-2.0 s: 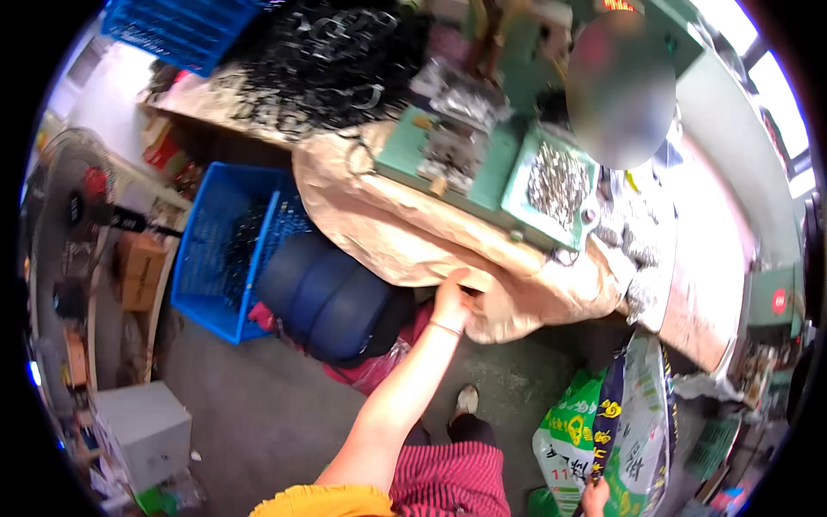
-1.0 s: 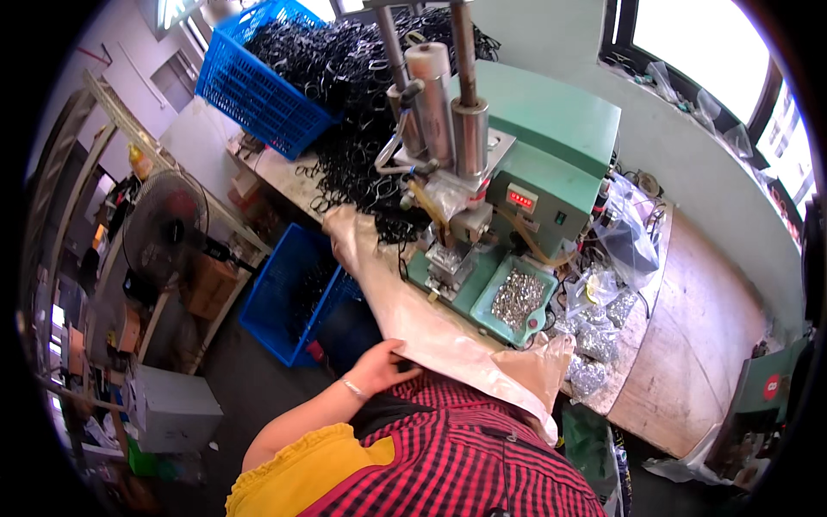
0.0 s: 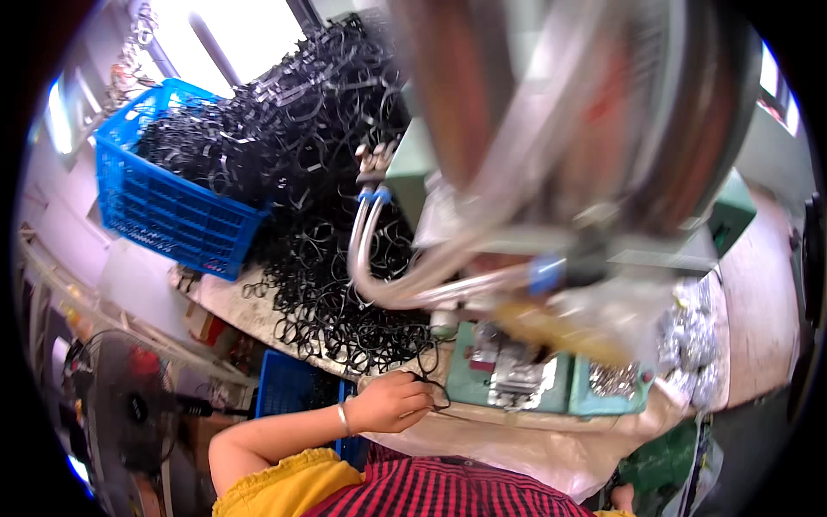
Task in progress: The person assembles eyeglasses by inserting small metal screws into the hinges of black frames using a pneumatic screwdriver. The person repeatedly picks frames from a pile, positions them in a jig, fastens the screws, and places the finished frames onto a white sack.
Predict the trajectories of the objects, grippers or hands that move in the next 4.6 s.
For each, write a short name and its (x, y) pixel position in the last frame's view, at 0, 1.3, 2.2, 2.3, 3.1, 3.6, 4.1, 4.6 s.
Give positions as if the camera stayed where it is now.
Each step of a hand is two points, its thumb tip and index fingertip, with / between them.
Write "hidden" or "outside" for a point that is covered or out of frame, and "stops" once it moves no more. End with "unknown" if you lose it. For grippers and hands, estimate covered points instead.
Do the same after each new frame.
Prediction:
beige plastic sheet: (517, 446) (517, 446) (546, 366) (487, 477) (465, 445) (516, 480) (536, 430) (537, 440)
green and white woven sack: (665, 472) (600, 502) (581, 488) (593, 485) (604, 513) outside outside outside
left hand: (425, 412)/(428, 405) (379, 472)/(384, 482) (417, 443)/(417, 442) (416, 444)/(416, 443) (359, 421)/(375, 425) (380, 431)/(380, 426) (505, 456)/(503, 450) (507, 471)/(506, 464)
right hand: (616, 488)/(618, 488) (538, 480)/(542, 484) (548, 472)/(550, 477) (551, 474)/(553, 479) (537, 501)/(536, 504) (652, 485)/(655, 486) (534, 476)/(543, 472) (556, 444)/(574, 438)

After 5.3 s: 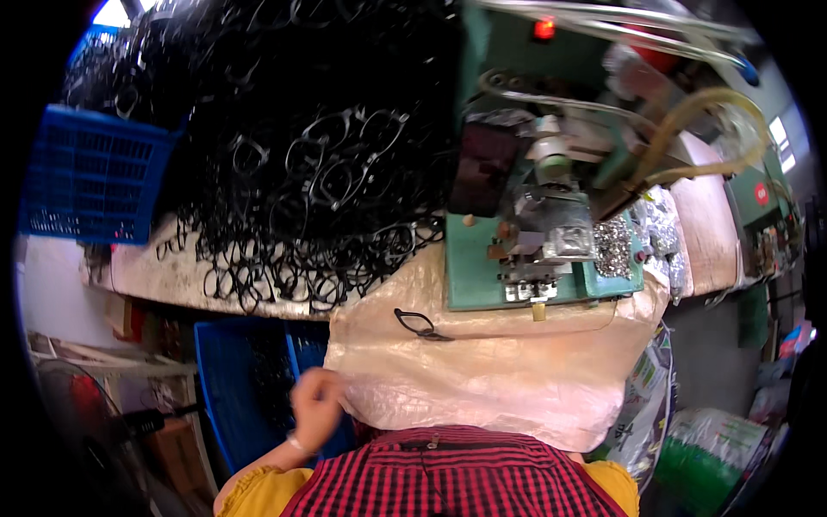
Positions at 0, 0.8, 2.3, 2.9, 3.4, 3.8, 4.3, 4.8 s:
beige plastic sheet: (485, 368) (450, 355) (446, 341) (456, 320) (461, 295) (461, 304) stops
stool with dark blue cushion: hidden (399, 428) (388, 416) (420, 425) (436, 417) (434, 425) (436, 421) (444, 431)
black eyeglass frame: (423, 326) (423, 326) (429, 331) (477, 326) (480, 308) stops
left hand: (348, 380)/(348, 379) (393, 386)/(387, 377) (402, 419)/(398, 422) (418, 450)/(407, 463) (458, 426)/(446, 442) (451, 449)/(447, 454) (490, 445)/(471, 465) (473, 463)/(468, 459)
right hand: (583, 400)/(589, 390) (521, 365)/(510, 359) (460, 350)/(448, 326) (493, 334)/(495, 321) (505, 321)/(509, 305) (499, 330)/(506, 312) stops

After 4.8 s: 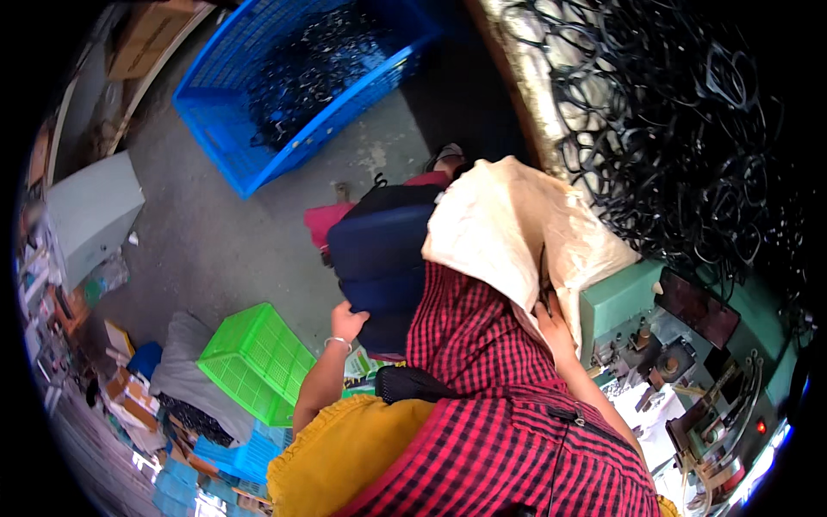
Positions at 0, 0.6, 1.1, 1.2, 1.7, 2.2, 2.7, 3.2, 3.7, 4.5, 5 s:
beige plastic sheet: (523, 233) (502, 246) (497, 263) stops
green and white woven sack: (362, 368) (362, 368) (362, 368) (362, 368) (362, 368) (362, 368) (362, 368) (431, 403) (437, 401) (507, 470) (543, 495)
stool with dark blue cushion: (381, 265) (378, 226) hidden hidden hidden hidden hidden hidden hidden hidden hidden
blue plastic crate: (304, 84) (304, 84) (310, 50) (305, 51) (338, 78) (468, 253) stops
black eyeglass frame: (544, 278) (514, 268) (483, 258) (499, 271) (481, 265) (512, 336) (549, 363) (516, 316) (506, 285) (511, 352) (532, 403)
left hand: (366, 313)/(365, 304) (365, 260)/(341, 214) (346, 110)/(335, 100) (342, 92)/(328, 82) (396, 130)/(393, 129) (508, 355)/(515, 340) (540, 356)/(545, 359) (515, 303)/(520, 310) (496, 273)/(498, 277) (495, 358)/(492, 350) (528, 395)/(521, 387)
right hand: (536, 308)/(540, 297) (512, 306)/(510, 300) (485, 287)/(487, 275) (489, 298)/(491, 283) (479, 299)/(484, 273) (496, 350)/(514, 344) (399, 325)/(398, 325) (405, 314)/(403, 311) (425, 306)/(416, 306) (537, 460)/(546, 457) (522, 391)/(520, 385)

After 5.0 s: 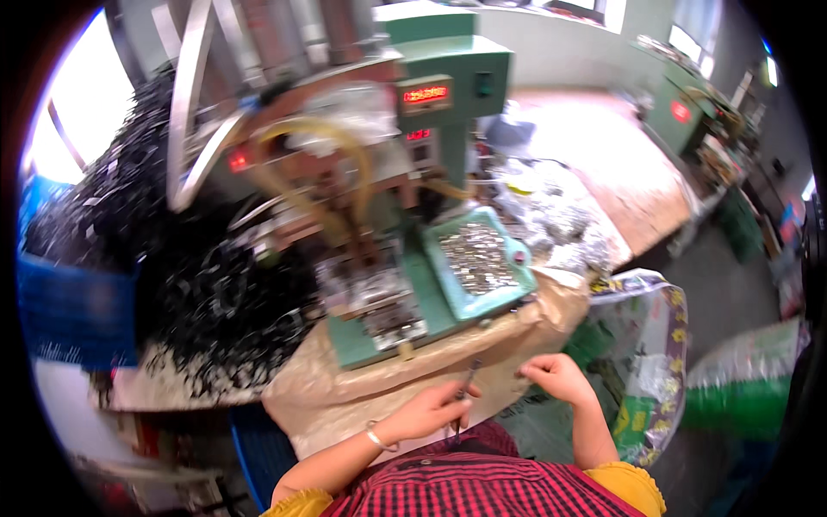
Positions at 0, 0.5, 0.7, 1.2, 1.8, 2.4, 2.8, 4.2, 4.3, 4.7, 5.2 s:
black eyeglass frame: (461, 401) (404, 320) (408, 336) (437, 334) (511, 371) stops
black eyeglass frame: hidden hidden hidden hidden (211, 272) (249, 332) (266, 328) (365, 400) stops
black eyeglass frame: hidden hidden hidden hidden hidden hidden hidden hidden (238, 272) (204, 352) (280, 338)
left hand: (468, 398)/(472, 399) (395, 314)/(407, 323) (396, 320)/(408, 330) (400, 319)/(425, 328) (201, 300)/(213, 287) (218, 323)/(239, 305) (254, 328)/(255, 318) (221, 307)/(223, 296) (245, 293)/(252, 284) (226, 333)/(213, 317) (261, 333)/(263, 326)
right hand: (526, 369)/(526, 368) (475, 266)/(481, 266) (480, 249)/(484, 247) (462, 253)/(459, 249) (472, 261)/(470, 251) (439, 290)/(431, 280) (390, 276)/(402, 236) (498, 244)/(491, 239) (474, 242)/(470, 237) (512, 296)/(512, 286) (392, 274)/(404, 240)

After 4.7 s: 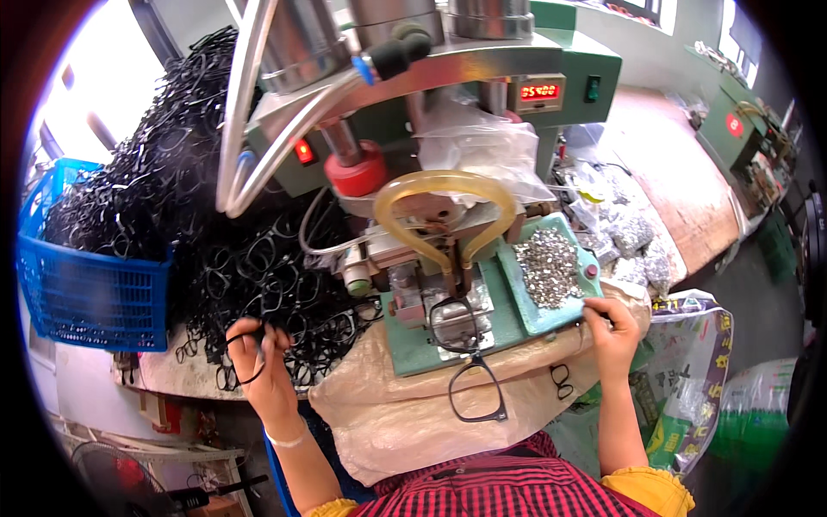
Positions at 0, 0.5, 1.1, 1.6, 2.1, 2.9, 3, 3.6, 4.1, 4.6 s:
black eyeglass frame: (248, 355) (337, 344) (468, 357) (466, 357) (466, 357) (466, 357) (466, 357) hidden hidden hidden
black eyeglass frame: hidden hidden hidden hidden (203, 336) (322, 336) (320, 326) (466, 358) stops
left hand: (274, 335)/(259, 316) (315, 337)/(317, 329) (471, 369)/(477, 361) (431, 392)/(431, 378) (223, 340)/(227, 331) (296, 336)/(300, 330) (304, 336)/(308, 324) (470, 363)/(478, 354) (467, 367)/(484, 352) (457, 368)/(481, 355)
right hand: (584, 312)/(584, 302) (471, 284)/(486, 247) (544, 275)/(548, 261) (558, 250)/(554, 242) (550, 245)/(547, 235) (475, 282)/(486, 243) (470, 285)/(483, 239) (550, 274)/(554, 262) (557, 297)/(560, 296) (573, 256)/(574, 248)

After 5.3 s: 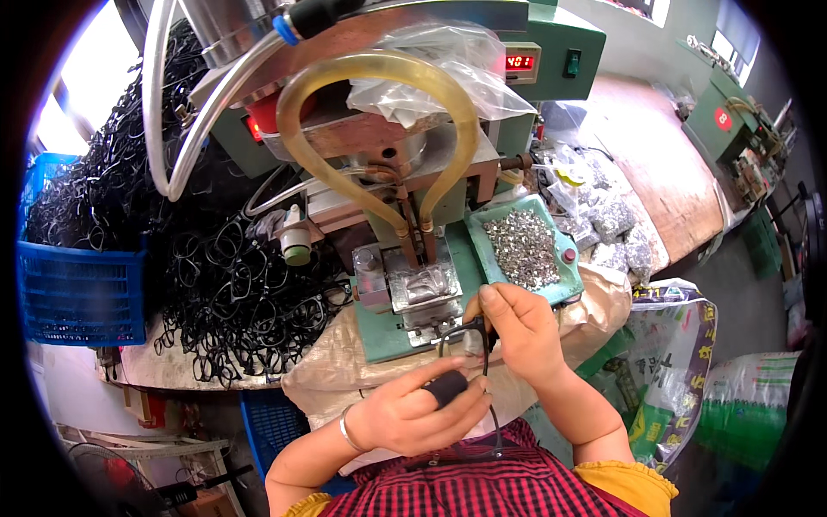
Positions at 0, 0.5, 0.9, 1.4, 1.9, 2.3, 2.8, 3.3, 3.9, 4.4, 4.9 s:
black eyeglass frame: (472, 385) (482, 385) (483, 411) (475, 405) (470, 409) (491, 415) (475, 411) (622, 219) hidden hidden (582, 194)
black eyeglass frame: hidden hidden hidden hidden hidden hidden hidden hidden (198, 348) (271, 390) (439, 342)
left hand: (461, 402)/(484, 398) (431, 387)/(452, 361) (459, 361)/(459, 342) (449, 343)/(449, 332) (449, 350)/(447, 338) (444, 351)/(446, 346) (450, 371)/(447, 355) (291, 370)/(295, 359) (207, 342)/(203, 352) (273, 401)/(274, 393) (429, 357)/(444, 351)
right hand: (482, 293)/(465, 318) (487, 351)/(491, 361) (479, 380)/(484, 389) (469, 378)/(478, 388) (468, 374)/(476, 387) (476, 368)/(481, 394) (467, 381)/(478, 398) (632, 209)/(621, 222) (537, 276)/(541, 267) (527, 263)/(531, 256) (546, 242)/(547, 236)

